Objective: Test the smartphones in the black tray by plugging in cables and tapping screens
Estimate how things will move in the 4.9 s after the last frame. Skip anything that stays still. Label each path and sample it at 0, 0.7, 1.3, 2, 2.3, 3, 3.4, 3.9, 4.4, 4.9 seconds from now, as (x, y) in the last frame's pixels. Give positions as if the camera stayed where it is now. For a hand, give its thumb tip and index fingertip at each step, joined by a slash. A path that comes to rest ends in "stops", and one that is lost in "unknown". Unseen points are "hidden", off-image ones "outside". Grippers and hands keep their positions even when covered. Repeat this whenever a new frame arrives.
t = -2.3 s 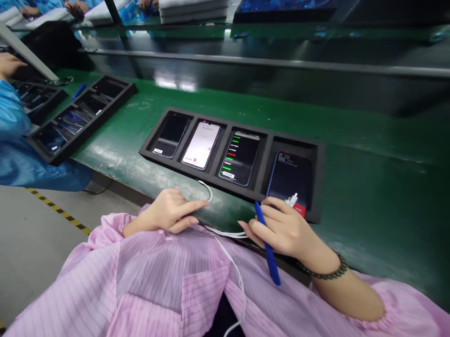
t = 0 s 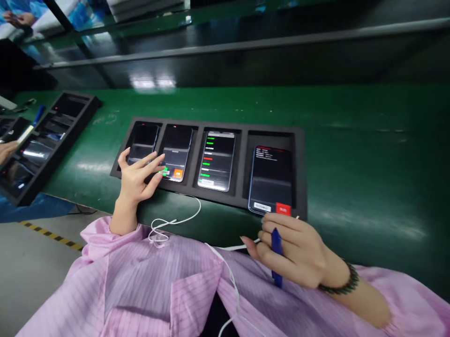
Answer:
blue pen: (277, 256) (251, 258) (197, 260) (236, 246) (361, 177) (342, 162) (339, 168) (339, 171) (358, 232) (373, 272)
white multi-head charging cable: (229, 248) (220, 242) (192, 216) (220, 237) stops
thin white audio cable: (171, 222) (176, 226) (96, 233) (79, 218) (115, 201) (116, 179) (116, 179) (116, 179) (112, 186) (112, 186)
left hand: (159, 172)/(165, 159) (191, 222)/(183, 214) (97, 222)/(108, 221) (59, 193)/(63, 198) (105, 160)/(98, 161) (132, 129)/(127, 123) (135, 128)/(130, 124) (129, 130)/(129, 122) (121, 122)/(116, 113) (228, 237)/(217, 242)
right hand: (246, 230)/(267, 257) (223, 230)/(244, 252) (174, 245)/(185, 255) (213, 222)/(216, 232) (314, 150)/(321, 169) (308, 139)/(317, 151) (306, 144)/(312, 155) (310, 145)/(304, 157) (303, 198)/(289, 201) (339, 227)/(315, 232)

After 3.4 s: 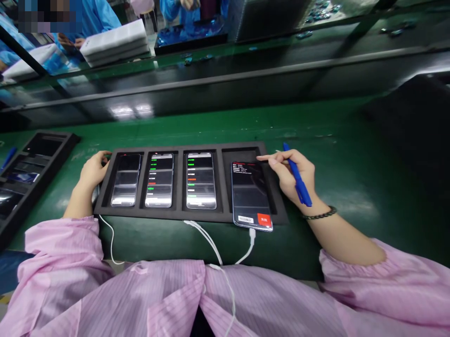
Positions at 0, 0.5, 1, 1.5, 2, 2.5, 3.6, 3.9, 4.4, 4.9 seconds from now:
blue pen: (297, 175) (298, 177) (325, 231) (348, 266) (341, 269) (338, 267) (326, 250) (307, 220) (274, 210) (207, 182)
black foam phone tray: (190, 183) (190, 183) (190, 183) (190, 183) (190, 183) (190, 183) (190, 183) (191, 192) (188, 170) (178, 156)
white multi-head charging cable: (219, 259) (219, 259) (219, 259) (218, 258) (233, 236) (229, 234) (216, 233) (146, 249) (154, 229) (150, 221)
thin white audio cable: (101, 217) (100, 218) (96, 227) stops
smartphone with white label: (251, 195) (251, 195) (251, 195) (251, 195) (251, 195) (245, 197) (246, 197) (242, 196) (246, 179) (253, 160)
left hand: (117, 159)/(111, 156) (111, 162)/(111, 155) (102, 156)/(97, 148) (225, 259)/(216, 267) (253, 229)/(262, 238) (241, 228)/(245, 252) (236, 243)/(219, 273) (133, 224)/(138, 251) (133, 201)/(130, 213) (134, 185)/(130, 188)
right hand: (267, 159)/(275, 166) (271, 159)/(270, 168) (277, 207)/(268, 211) (311, 228)/(296, 237) (309, 233)/(297, 242) (306, 232)/(299, 244) (284, 220)/(318, 245) (268, 213)/(297, 212) (243, 202)/(268, 198) (204, 176)/(199, 175)

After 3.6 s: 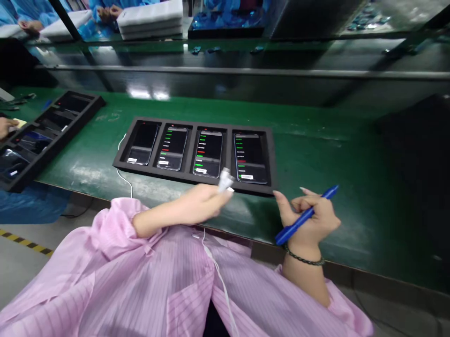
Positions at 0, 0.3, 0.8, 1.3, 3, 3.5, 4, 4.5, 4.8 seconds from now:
blue pen: (306, 216) (297, 197) (270, 189) (216, 154) hidden hidden (319, 193) (315, 184) (293, 202)
black foam phone tray: (197, 155) (202, 158) (202, 141) (194, 128) hidden hidden hidden hidden hidden
black foam phone tray: (46, 136) (46, 136) (46, 136) (46, 136) (47, 136) (55, 135) (213, 151) (220, 155) (221, 167)
white multi-head charging cable: (214, 198) (150, 202) (161, 188) (160, 183) (67, 209) (86, 199) (134, 199) (121, 165) (185, 180)
smartphone with white label: (250, 157) (247, 159) (254, 148) (263, 138) hidden hidden hidden hidden hidden
smartphone with white label: hidden hidden hidden hidden hidden hidden (229, 146) (235, 153) (238, 162)
smartphone with white label: hidden hidden hidden hidden hidden hidden (249, 136) (259, 142) (268, 171)
left hand: (233, 194)/(214, 214) (149, 173)/(149, 193) (151, 155)/(147, 164) (154, 141)/(149, 146) (9, 181)/(12, 187) (66, 167)/(60, 174) (151, 183)/(138, 186) (138, 152)/(141, 166) (194, 172)/(187, 175)
right hand: (277, 192)/(301, 213) (265, 188)/(291, 191) (245, 179)/(268, 179) (215, 147)/(210, 147) unknown

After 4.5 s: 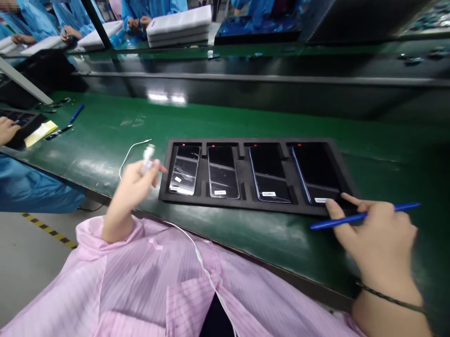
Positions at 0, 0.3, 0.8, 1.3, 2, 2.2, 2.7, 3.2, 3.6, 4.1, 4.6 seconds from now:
blue pen: (364, 216) (335, 234) (270, 196) (266, 191) (300, 210) (246, 188) (232, 189) (229, 191) (226, 192) (264, 170) (265, 170)
black foam phone tray: (253, 175) (247, 182) stops
white multi-head charging cable: (144, 173) (205, 192) (207, 184) (205, 182) (195, 226) (194, 223) (197, 225) (201, 222) (197, 219) (218, 239) (224, 239)
smartphone with white label: (223, 171) (219, 169) (218, 159) (219, 171) (215, 176) stops
smartphone with white label: (269, 173) (265, 179) (259, 177) (252, 177) (254, 181) (254, 181) (254, 181) (254, 181) (254, 181) (250, 188) (251, 187)
smartphone with white label: (316, 174) (309, 198) stops
left hand: (162, 163)/(164, 176) (216, 185)/(208, 187) (233, 178)/(211, 171) (231, 180)/(210, 171) (206, 214)/(202, 217) (205, 206)/(199, 214) (206, 206)/(201, 215) (211, 204)/(201, 213) (206, 199)/(201, 211) (246, 223)/(242, 236) (254, 220)/(245, 231)
right hand: (321, 203)/(357, 211) (309, 215)/(329, 231) (250, 192)/(268, 193) (245, 189)/(264, 189) (276, 190)/(293, 205) (230, 186)/(234, 185) (219, 185)/(218, 178) (218, 186)/(216, 173) (217, 186)/(213, 175) (250, 170)/(256, 166) (248, 174)/(256, 166)

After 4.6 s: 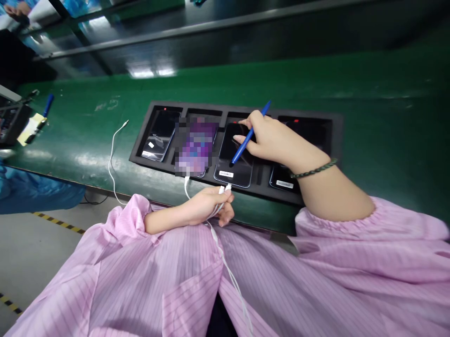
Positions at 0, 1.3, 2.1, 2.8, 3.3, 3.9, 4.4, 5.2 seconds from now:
blue pen: (250, 134) (295, 178) (327, 155) (325, 135) (317, 136) (278, 160) (303, 184) (296, 185)
white multi-head charging cable: (210, 211) (205, 226) (218, 226) (229, 222) (227, 228) (215, 222) stops
smartphone with white label: (290, 157) (289, 159) (299, 176) (299, 169) (298, 175) (286, 179) stops
left hand: (238, 188)/(230, 200) (259, 227)/(250, 233) (284, 219)/(293, 220) (297, 215)/(304, 218) (291, 221)/(292, 215) (207, 173)/(218, 149) (184, 144)/(186, 122) (189, 153)/(193, 135)
right hand: (233, 142)/(241, 131) (268, 171)/(282, 177) (280, 146)/(309, 150) (300, 131)/(319, 132) (298, 134)/(313, 135) (256, 155)/(262, 163) (265, 168)/(277, 177) (261, 176)/(272, 175)

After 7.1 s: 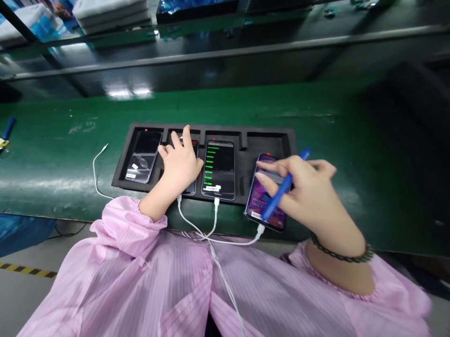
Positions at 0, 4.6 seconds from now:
blue pen: (285, 184) (300, 220)
left hand: (195, 159)/(185, 127) (171, 188)/(170, 176)
right hand: (255, 178)/(273, 182) (283, 205)/(311, 212)

